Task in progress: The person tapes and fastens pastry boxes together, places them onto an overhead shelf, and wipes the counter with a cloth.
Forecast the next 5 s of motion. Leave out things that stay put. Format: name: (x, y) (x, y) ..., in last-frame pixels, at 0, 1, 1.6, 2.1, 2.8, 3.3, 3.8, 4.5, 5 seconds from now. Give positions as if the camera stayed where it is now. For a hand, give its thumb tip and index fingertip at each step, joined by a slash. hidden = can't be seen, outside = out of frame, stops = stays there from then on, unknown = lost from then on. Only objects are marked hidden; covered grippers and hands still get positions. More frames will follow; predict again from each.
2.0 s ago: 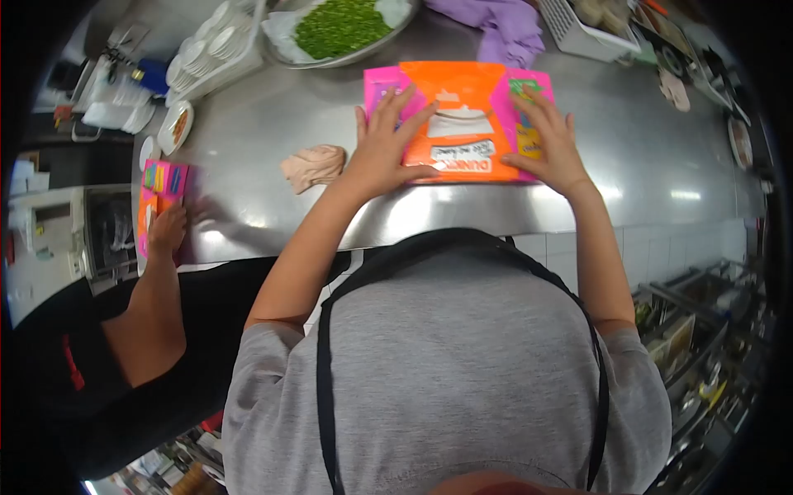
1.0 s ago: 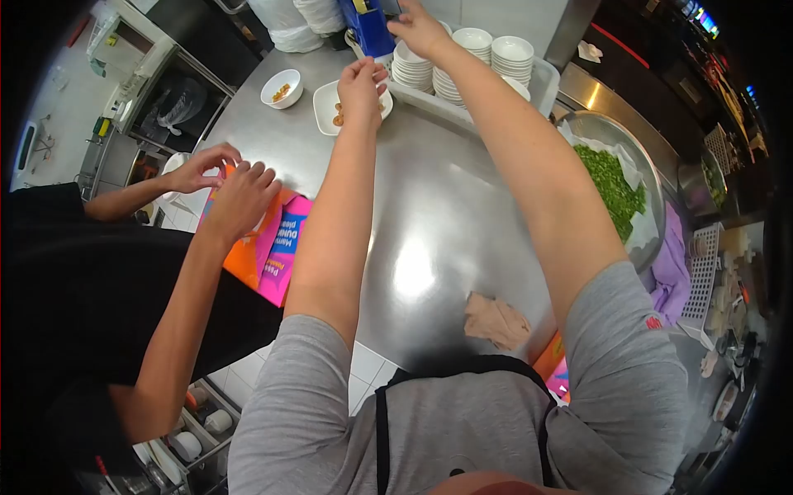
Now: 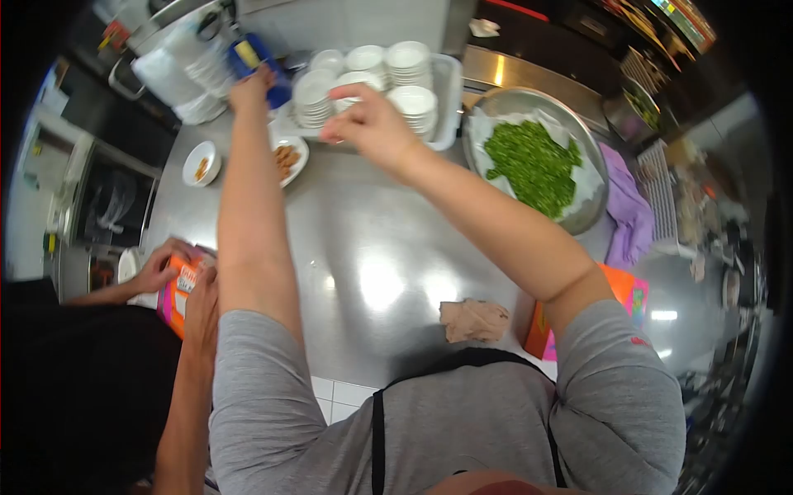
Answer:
strip of clear tape: (295, 114) (638, 349) (605, 347) (596, 344) (602, 349) hidden hidden hidden hidden
left hand: (265, 63)/(266, 73) (623, 315)/(618, 299) (581, 343)/(578, 341) (567, 340)/(570, 330) (566, 367)/(573, 340) (519, 297)/(526, 262) (311, 144)/(313, 140) (245, 73)/(267, 66) (256, 66)/(258, 71)
right hand: (330, 127)/(332, 99) (657, 367)/(654, 366) (632, 346)/(632, 346) (626, 342)/(636, 332) (613, 362)/(625, 339) (620, 257)/(623, 228) (295, 40)/(296, 41) (252, 62)/(259, 69) (317, 151)/(326, 158)

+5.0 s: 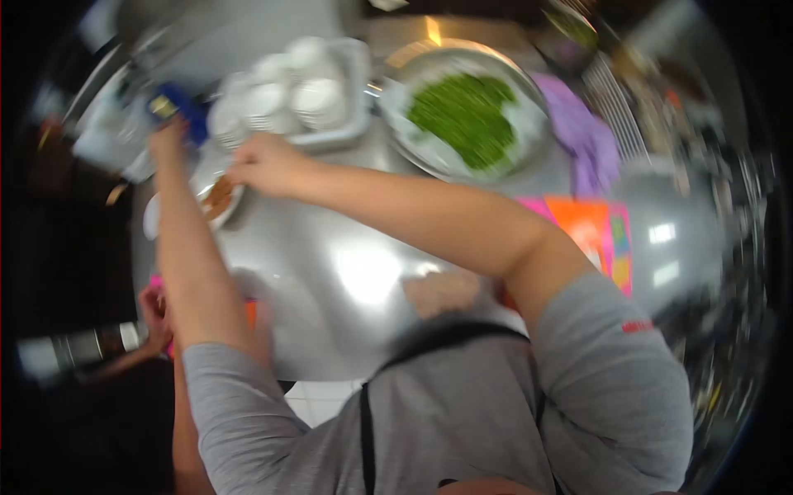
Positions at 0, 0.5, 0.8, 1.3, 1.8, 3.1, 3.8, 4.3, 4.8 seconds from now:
strip of clear tape: (202, 153) (538, 219) (610, 234) (584, 224) (572, 223) hidden hidden hidden hidden
strip of clear tape: hidden hidden hidden hidden hidden hidden (186, 143) (265, 167) (590, 327)
left hand: (175, 112)/(179, 116) (363, 179)/(339, 150) (560, 227)/(545, 215) (545, 216)/(537, 206) (535, 219)/(526, 209) (175, 142)/(178, 138) (161, 110)/(181, 114) (198, 94)/(199, 84) (610, 285)/(617, 266)
right hand: (229, 177)/(241, 180) (607, 236)/(606, 236) (648, 234)/(648, 240) (616, 216)/(619, 221) (614, 218)/(622, 221) (186, 109)/(194, 97) (191, 157)/(201, 164) (314, 230)/(324, 229) (576, 368)/(571, 371)

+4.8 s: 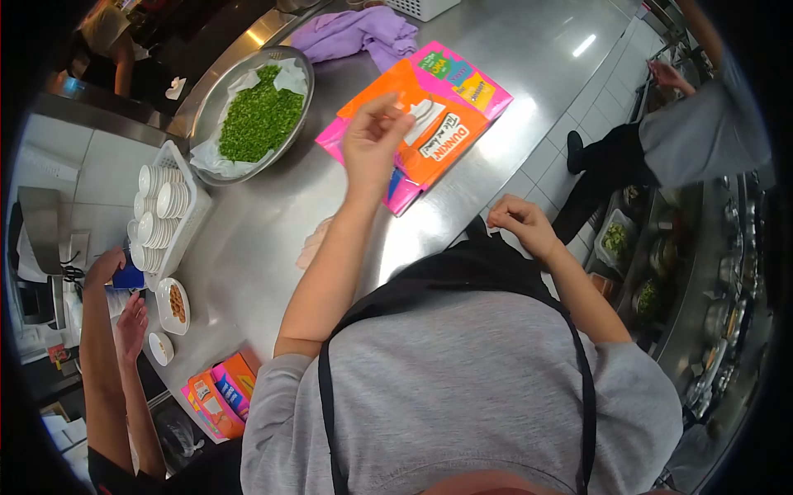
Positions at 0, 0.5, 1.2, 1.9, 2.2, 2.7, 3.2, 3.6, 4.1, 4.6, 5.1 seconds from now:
strip of clear tape: (449, 171) (474, 167) (452, 135) (410, 71) (389, 66) (387, 76) (373, 81) (407, 94) (432, 126) (426, 129) (425, 131)
left hand: (410, 120)/(399, 99) (436, 118)/(423, 99) (408, 99)/(381, 76) (336, 91)/(295, 95) (333, 99)/(299, 98) (336, 105)/(333, 106) (332, 113)/(328, 116) (352, 129)/(349, 133) (389, 159)/(384, 164) (385, 162)/(373, 165) (399, 189)/(393, 165)
right hand: (494, 219)/(495, 226) (513, 208)/(515, 218) (491, 166)/(496, 174) (470, 52)/(489, 54) (437, 34)/(453, 38) (426, 53)/(444, 53) (408, 55)/(425, 53) (452, 63)/(467, 61) (472, 95)/(487, 92) (462, 97)/(476, 86) (476, 120)/(458, 92)

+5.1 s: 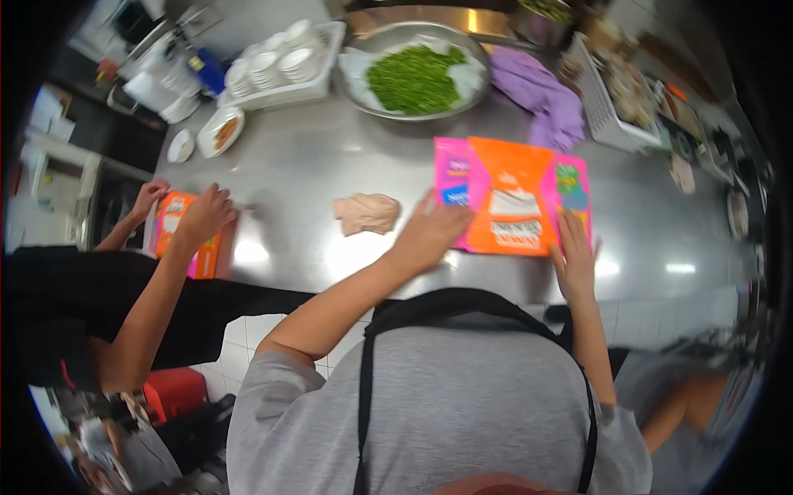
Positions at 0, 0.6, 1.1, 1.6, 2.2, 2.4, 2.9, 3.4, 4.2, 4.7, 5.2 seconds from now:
strip of clear tape: hidden hidden hidden hidden (204, 76) (213, 88) (364, 137) (505, 269) (517, 259) (505, 250) (502, 241)
left hand: (455, 233)/(469, 214) (271, 87)/(277, 84) (198, 84)/(206, 78) (196, 78)/(205, 72) (196, 67)/(206, 70) (210, 75)/(209, 78) (347, 95)/(343, 83) (518, 236)/(522, 214) (528, 232)/(525, 219) (511, 225)/(510, 211) (507, 225)/(515, 205)
right hand: (552, 245)/(562, 214) (309, 75)/(309, 67) (194, 66)/(207, 65) (191, 67)/(209, 64) (203, 81)/(209, 88) (205, 90)/(210, 98) (378, 184)/(391, 192) (499, 299)/(496, 309) (510, 287)/(506, 299) (500, 275)/(499, 287) (498, 258)/(507, 266)

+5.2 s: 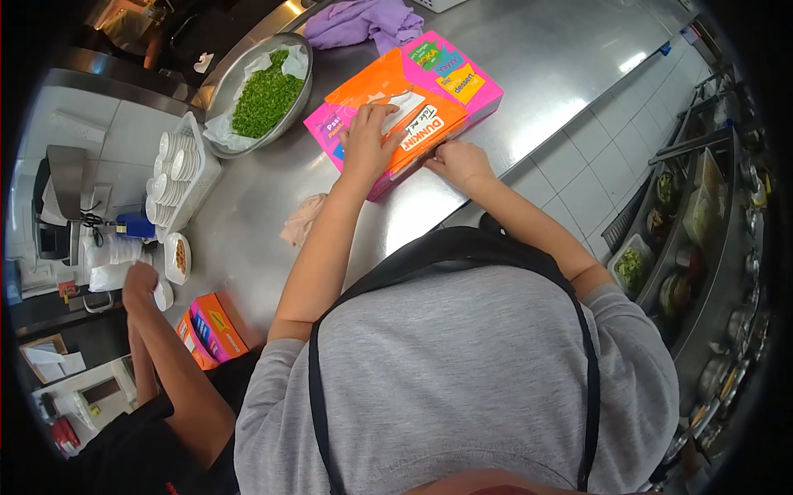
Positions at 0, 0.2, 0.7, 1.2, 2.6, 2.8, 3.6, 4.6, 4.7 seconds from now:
pink and orange Dunkin' box: (404, 111) (404, 111) (404, 111) (398, 105) (400, 129) stops
strip of clear tape: (415, 148) (415, 145) (420, 139) (418, 123) hidden hidden hidden hidden hidden
strip of clear tape: hidden hidden hidden hidden hidden hidden hidden (155, 188) (185, 136)
left hand: (402, 134)/(394, 113) (403, 135)/(395, 115) (412, 101)/(391, 71) (398, 64)/(395, 73) (344, 97)/(339, 82) (181, 152)/(182, 149) (128, 236)/(131, 228) (121, 197)/(121, 194) (142, 139)/(139, 138)
right hand: (428, 165)/(444, 166) (431, 164)/(446, 160) (432, 159)/(447, 155) (431, 155)/(450, 152) (308, 62)/(327, 43) (150, 169)/(156, 150) (120, 234)/(127, 225) (172, 193)/(182, 184) (207, 129)/(221, 131)

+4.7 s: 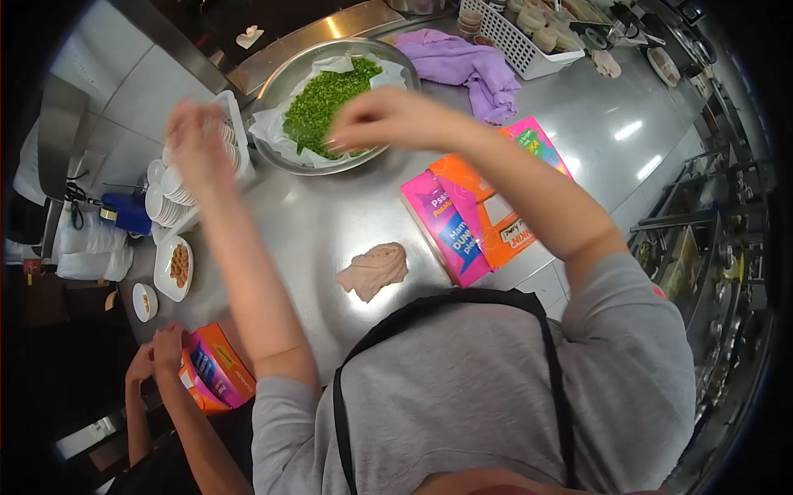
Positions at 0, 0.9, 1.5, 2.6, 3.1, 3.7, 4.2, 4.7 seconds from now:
pink and orange Dunkin' box: (491, 204) (491, 204) (504, 215) (519, 223) stops
strip of clear tape: (275, 134) (499, 145) (506, 160) (528, 182) (527, 191) (535, 178) (533, 196) (535, 192)
left hand: (193, 109)/(185, 105) (466, 120)/(457, 107) (472, 161)/(470, 152) (503, 177)/(515, 159) (497, 182)/(515, 167) (522, 186)/(527, 166) (520, 198)/(524, 187) (516, 194)/(526, 188)
right hand: (334, 144)/(343, 150) (530, 165)/(534, 177) (539, 167)/(547, 181) (549, 183)/(548, 200) (542, 197)/(546, 210) (549, 182)/(554, 195) (548, 195)/(550, 210) (545, 188)/(543, 204)

